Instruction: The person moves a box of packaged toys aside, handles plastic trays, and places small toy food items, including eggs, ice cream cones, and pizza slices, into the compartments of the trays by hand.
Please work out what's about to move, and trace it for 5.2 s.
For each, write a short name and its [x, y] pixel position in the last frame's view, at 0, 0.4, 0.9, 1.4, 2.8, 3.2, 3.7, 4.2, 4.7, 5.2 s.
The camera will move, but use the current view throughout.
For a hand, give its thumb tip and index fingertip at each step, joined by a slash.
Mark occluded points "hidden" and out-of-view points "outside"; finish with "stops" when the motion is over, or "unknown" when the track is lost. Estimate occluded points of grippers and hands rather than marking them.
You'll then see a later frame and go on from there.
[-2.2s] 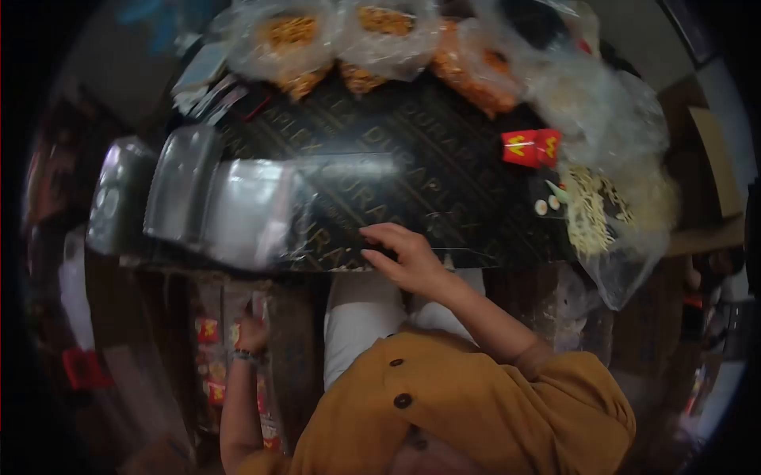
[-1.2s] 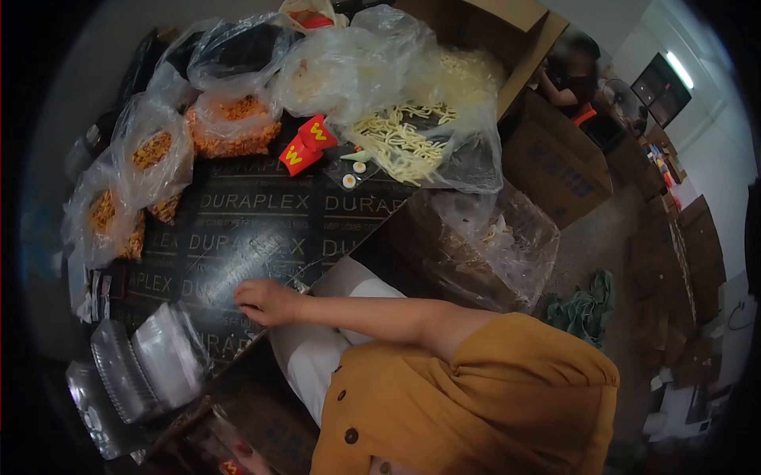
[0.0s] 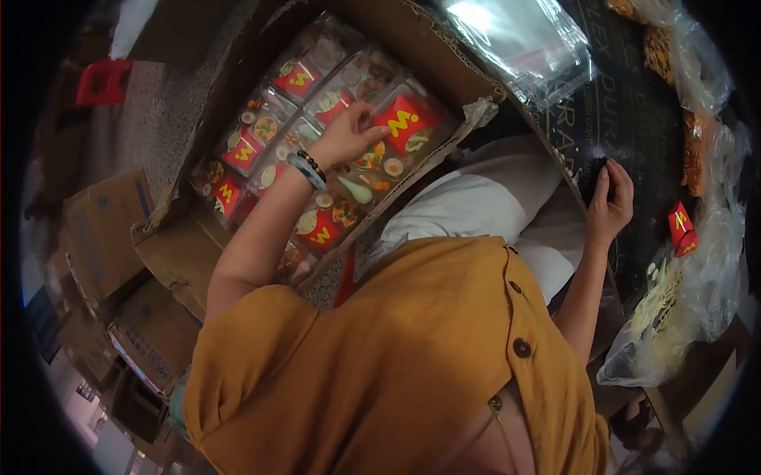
packaged toy food set: [388, 148] [378, 144] [341, 93] [344, 94] [349, 88] stops
left hand: [387, 134]/[375, 118] [378, 140]/[381, 111] [340, 86]/[329, 66] [340, 57]/[330, 33] unknown

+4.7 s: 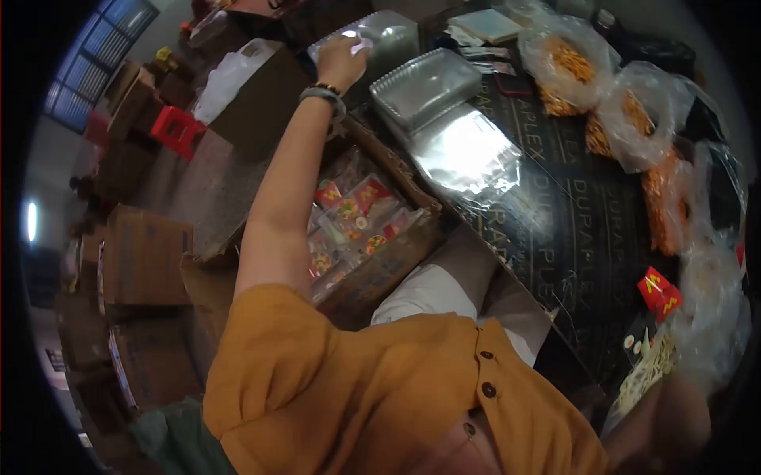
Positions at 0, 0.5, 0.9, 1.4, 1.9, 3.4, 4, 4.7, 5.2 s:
clear compartment tray: hidden hidden hidden [361, 32] [360, 37] [613, 216] [612, 244] [620, 257] [620, 257]
clear compartment tray: hidden hidden hidden hidden hidden [601, 209] [579, 191] [573, 187] [558, 211]
clear compartment tray: hidden hidden hidden hidden hidden [593, 204] [570, 186] [567, 181] [523, 125]
left hand: [367, 50]/[361, 42] [368, 47]/[360, 47] [367, 47]/[360, 47] [360, 58]/[357, 55] [358, 51]/[356, 51] [621, 203]/[625, 185] [597, 170]/[598, 155] [588, 183]/[592, 166] [548, 129]/[543, 113]

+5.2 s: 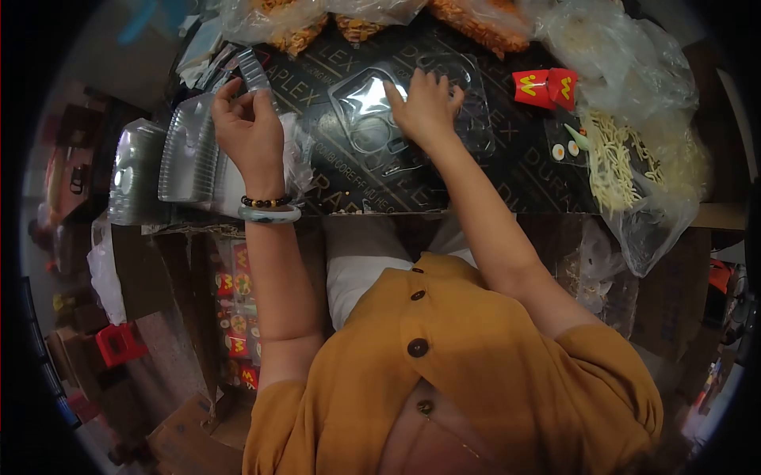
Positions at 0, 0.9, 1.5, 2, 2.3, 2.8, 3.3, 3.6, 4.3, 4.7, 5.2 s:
clear compartment tray: [458, 104] [431, 61] [438, 68] stops
clear compartment tray: [375, 119] [435, 123] [428, 117] [428, 117] [428, 117] [428, 117] [428, 117] [428, 117] [452, 122] [458, 132] [468, 134]
clear compartment tray: [259, 101] [333, 74] [325, 75] stops
clear compartment tray: hidden hidden [133, 160] [134, 159] [116, 155] [254, 166] [324, 140] [343, 133] stops
left hand: [260, 90]/[247, 82] [295, 68]/[277, 55] [132, 175]/[130, 184] [132, 179]/[130, 165] [114, 183]/[108, 161] [230, 132]/[234, 106] [282, 143]/[277, 142] [325, 170]/[334, 169] [353, 127]/[337, 83] [374, 128]/[358, 86] [492, 185]/[500, 142]
right hand: [394, 93]/[421, 76] [422, 99]/[418, 79] [437, 89]/[432, 71] [441, 105]/[436, 89] [458, 110]/[453, 95] [470, 116]/[467, 101] [469, 120]/[466, 106] [460, 121]/[458, 108] [432, 108]/[426, 84] [456, 99]/[458, 77] [560, 153]/[564, 147]

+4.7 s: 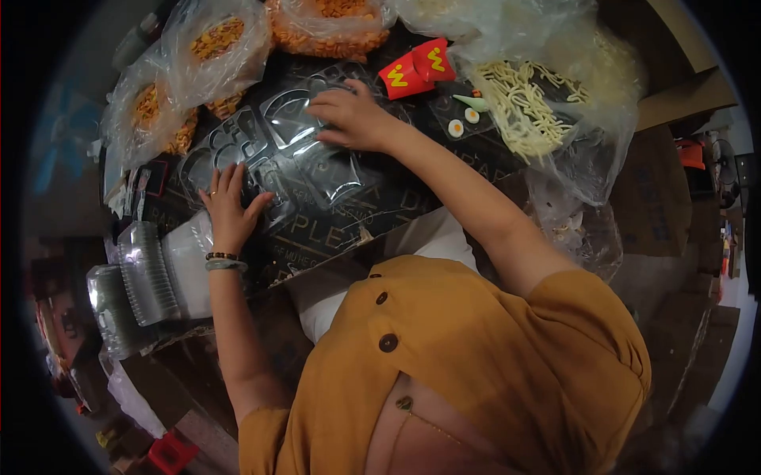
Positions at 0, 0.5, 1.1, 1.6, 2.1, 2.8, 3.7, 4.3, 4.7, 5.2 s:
toy egg: [455, 128] [453, 128] [382, 131] [361, 133] [353, 134] stops
toy egg: [472, 115] [472, 115] [472, 115] [469, 114] [467, 111] [220, 164] [216, 143] stops
left hand: [269, 196]/[240, 165] [390, 202]/[379, 157] [377, 196]/[366, 163] [380, 199]/[363, 172] [380, 193]/[358, 157] [244, 191]/[220, 176] [242, 193]/[221, 177] [309, 229]/[295, 213] [303, 226]/[290, 207] [309, 192]/[294, 169]
right hand: [324, 134]/[316, 113] [457, 128]/[460, 119] [384, 130]/[383, 122] [457, 116]/[461, 110] [461, 109]/[465, 110] [215, 165]/[219, 154] [238, 99]/[235, 86] [426, 5]/outside [426, 7]/[420, 1] outside/[432, 6]

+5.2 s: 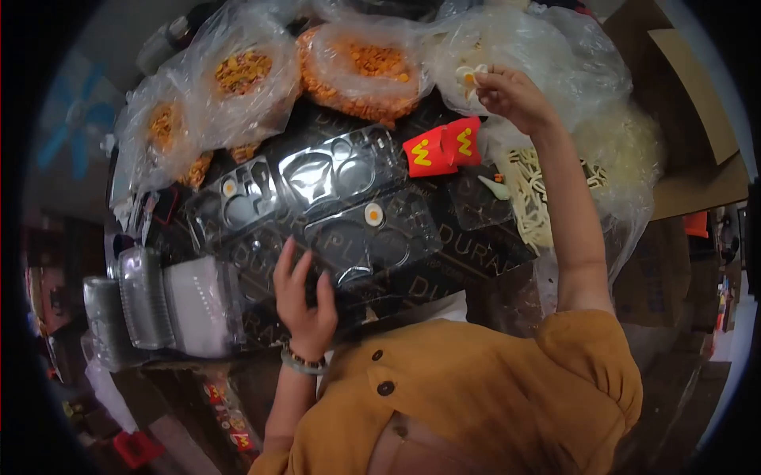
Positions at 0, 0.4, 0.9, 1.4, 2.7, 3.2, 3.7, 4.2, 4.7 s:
toy egg: [468, 78] [340, 240] [343, 146] [345, 152] stops
toy egg: hidden [321, 242] [307, 250] [305, 250] [250, 247] stops
pair of toy eggs: hidden [341, 256] [313, 273] [304, 260] [320, 281] [481, 207] stops
green toy ice cream cone: [496, 186] [496, 186] [496, 186] [496, 186] [496, 186] [496, 186] [436, 204] [416, 215] [416, 215]
large clear plastic bag of toy cones: [571, 71] [571, 71] [571, 71] [571, 71] [571, 71] [571, 71] [571, 71] [571, 71] [573, 88]
left hand: [323, 277]/[310, 254] [323, 242]/[333, 233] [302, 253]/[313, 246] [305, 263]/[307, 251] [280, 260]/[312, 246] [446, 253]/[438, 225] [384, 243]/[358, 208] [376, 250]/[356, 213] [365, 253]/[364, 226]
right hand: [475, 77]/[475, 85] [343, 247]/[335, 229] [344, 145]/[343, 132] [304, 253]/[300, 246] [322, 302]/[319, 285] [487, 209]/[492, 197] [447, 217]/[443, 206] [467, 157]/[469, 142] [572, 103]/[571, 90]

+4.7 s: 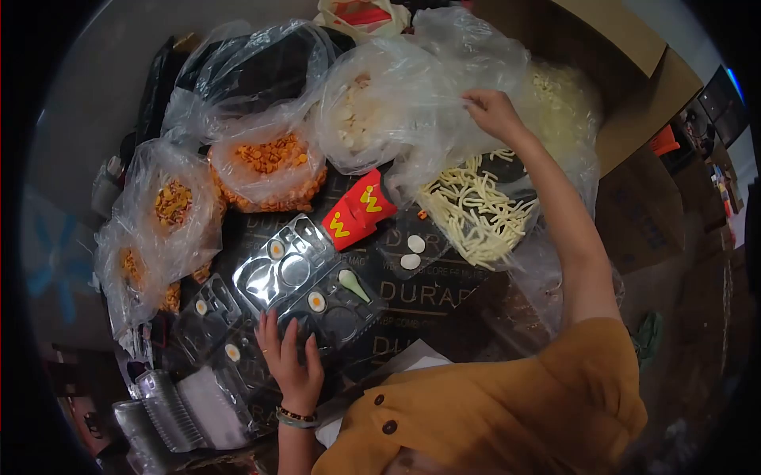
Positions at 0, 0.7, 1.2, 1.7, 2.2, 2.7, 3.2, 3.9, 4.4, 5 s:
large clear plastic bag of toy cones: [461, 89] [491, 46] [521, 33] [513, 46] [448, 48] [421, 37] [451, 69] [435, 108] stops
pink toy ice cream cone: hidden hidden hidden hidden hidden hidden hidden hidden [352, 232] [294, 236]
cream toy ice cream cone: hidden hidden hidden hidden hidden hidden hidden hidden [342, 257] [239, 317]
pale green toy ice cream cones: hidden hidden hidden hidden hidden hidden hidden hidden [382, 252] [314, 257]
left hand: [310, 338]/[297, 318] [415, 75]/[381, 37] [431, 69]/[383, 25] [430, 73]/[392, 35] [346, 71]/[347, 66] [378, 62]/[363, 40] [366, 106]/[362, 72] [264, 309]/[255, 292] [266, 343]/[253, 321] [241, 319]/[231, 302]
right hand: [465, 105]/[459, 92] [524, 29]/[516, 10] [518, 6]/outside [517, 81]/[514, 65] [445, 72]/[446, 68] [433, 3]/outside [416, 88]/[416, 75] [428, 70]/[426, 74] [353, 209]/[340, 220] [280, 253]/[291, 236]

